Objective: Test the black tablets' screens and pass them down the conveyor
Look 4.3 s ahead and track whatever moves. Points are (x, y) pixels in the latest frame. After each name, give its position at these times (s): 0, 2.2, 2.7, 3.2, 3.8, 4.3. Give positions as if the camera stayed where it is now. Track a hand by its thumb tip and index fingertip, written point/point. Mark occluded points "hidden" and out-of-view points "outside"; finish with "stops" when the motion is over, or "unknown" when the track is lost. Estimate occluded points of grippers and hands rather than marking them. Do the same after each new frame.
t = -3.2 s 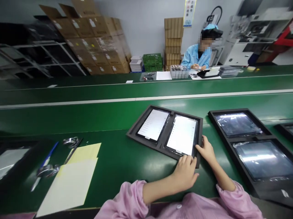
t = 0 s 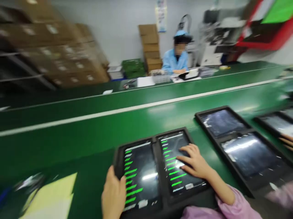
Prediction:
left hand: (122, 174)/(113, 166) (131, 178)/(133, 167) (130, 178)/(135, 169) (129, 179)/(135, 169) (135, 166)/(142, 160) (146, 148)/(150, 141)

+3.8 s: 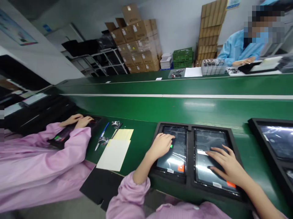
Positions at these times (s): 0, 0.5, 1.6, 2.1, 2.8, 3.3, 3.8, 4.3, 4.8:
left hand: (171, 141)/(176, 139) (181, 132)/(186, 128) (178, 128)/(180, 132) (179, 129)/(178, 129) (178, 129)/(175, 127) (181, 133)/(177, 129) (178, 131)/(178, 129) (181, 133)/(180, 129) (180, 149)/(183, 127)
right hand: (211, 164)/(205, 152) (212, 142)/(208, 133) (223, 135)/(217, 138) (221, 132)/(221, 134) (209, 133)/(217, 133) (210, 138)/(218, 134) (223, 134)/(218, 133) (229, 154)/(221, 146) (227, 160)/(217, 158)

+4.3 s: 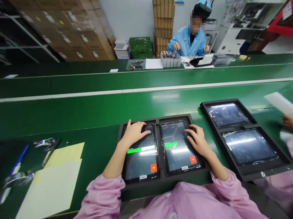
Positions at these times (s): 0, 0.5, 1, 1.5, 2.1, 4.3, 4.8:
left hand: (149, 130)/(147, 126) (150, 146)/(150, 123) (157, 139)/(157, 131) (160, 143)/(159, 137) (155, 132)/(158, 133) (156, 134)/(159, 130) (155, 133)/(158, 131)
right hand: (190, 135)/(184, 131) (189, 141)/(183, 142) (189, 140)/(184, 142) (194, 135)/(189, 131) (195, 136)/(188, 128) unknown

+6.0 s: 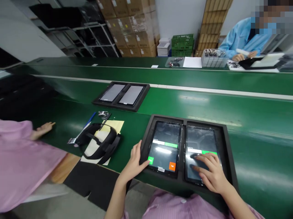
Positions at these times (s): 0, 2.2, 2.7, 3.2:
black foam tray with two tablets: (182, 152) (181, 136) (181, 136) hidden
black headset with straps: (98, 143) (104, 144) (105, 142) (101, 144)
left hand: (147, 158)/(141, 140) (94, 169)/(95, 154) (102, 157)/(102, 153) (107, 147)/(101, 145)

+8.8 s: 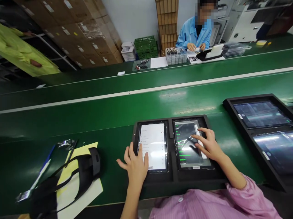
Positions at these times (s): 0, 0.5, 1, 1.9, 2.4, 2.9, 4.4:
left hand: (144, 153)/(143, 147) (139, 159)/(129, 147) (138, 158)/(134, 148) (146, 151)/(144, 144) (164, 127)/(162, 130) (162, 128)/(160, 132) (155, 124)/(162, 122)
right hand: (198, 142)/(193, 136) (190, 156)/(185, 147) (194, 147)/(192, 143) (194, 145)/(192, 143) (192, 126)/(191, 124) (192, 127)/(193, 127) (190, 117)/(198, 122)

